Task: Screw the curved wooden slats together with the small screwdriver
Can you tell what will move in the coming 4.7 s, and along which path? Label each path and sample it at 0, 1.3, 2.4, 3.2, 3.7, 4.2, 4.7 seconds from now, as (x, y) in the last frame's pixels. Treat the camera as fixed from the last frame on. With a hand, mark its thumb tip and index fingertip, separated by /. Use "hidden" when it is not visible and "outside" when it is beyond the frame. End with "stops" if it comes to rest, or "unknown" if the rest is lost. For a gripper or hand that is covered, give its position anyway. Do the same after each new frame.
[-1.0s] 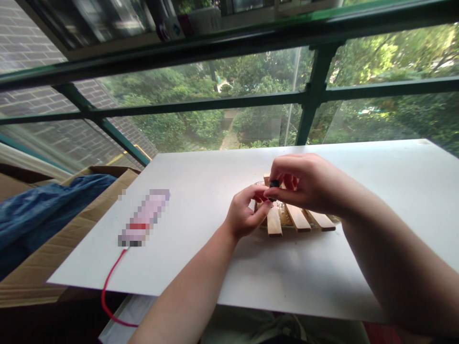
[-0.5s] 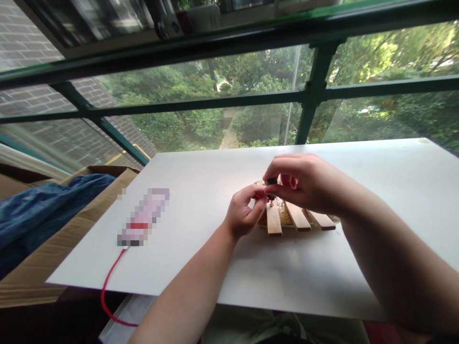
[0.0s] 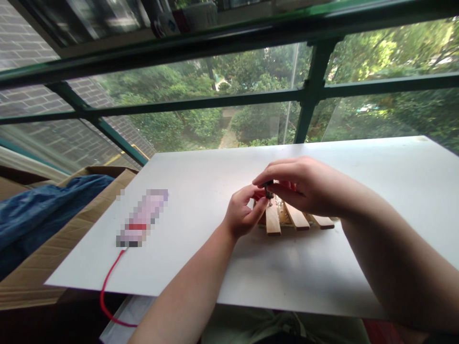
right hand: (271, 189)/(256, 188) (270, 181)/(281, 183) (276, 183)/(265, 184) (277, 182)/(267, 182) (275, 182)/(269, 183) (273, 183)/(271, 183) (270, 185)/(278, 181)

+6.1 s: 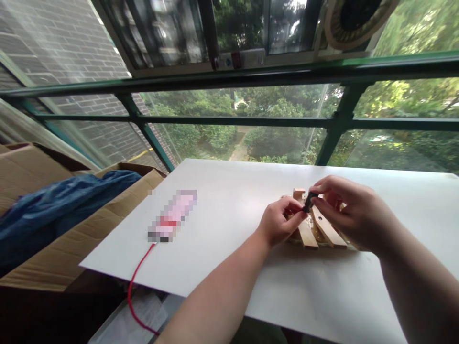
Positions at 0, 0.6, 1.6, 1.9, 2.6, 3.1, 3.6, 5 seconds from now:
left hand: (309, 216)/(303, 211) (310, 218)/(305, 213) (308, 216)/(308, 212) (305, 214)/(308, 212) (291, 208)/(296, 199) (292, 210)/(300, 206) (298, 213)/(301, 206) (299, 215)/(295, 201)
right hand: (315, 201)/(315, 197) (311, 206)/(318, 198) (321, 210)/(302, 198) (320, 205)/(318, 206) (302, 200)/(307, 195) (306, 211)/(306, 199) (297, 192)/(307, 195) (310, 209)/(306, 203)

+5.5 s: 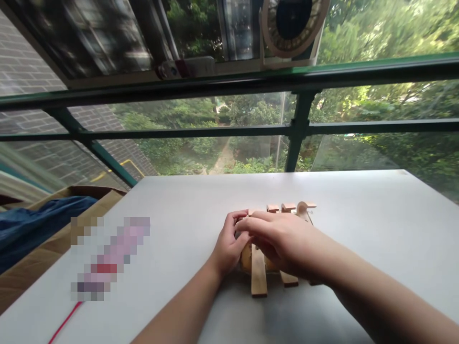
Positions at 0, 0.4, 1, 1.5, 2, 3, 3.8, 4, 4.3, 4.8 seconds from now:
small black screwdriver: (254, 234) (255, 234) (257, 234) (263, 236) (263, 242) (263, 231) (260, 227) (264, 220) (259, 227) (256, 239)
left hand: (251, 233)/(246, 215) (253, 234)/(249, 216) (251, 229)/(253, 216) stops
right hand: (258, 239)/(243, 237) (270, 250)/(248, 244) (265, 240)/(250, 234) (258, 242)/(263, 238) (271, 249)/(255, 248) (262, 240)/(253, 232) (257, 235)/(258, 225) (258, 229)/(263, 221) (255, 236)/(258, 226) (269, 242)/(239, 235)

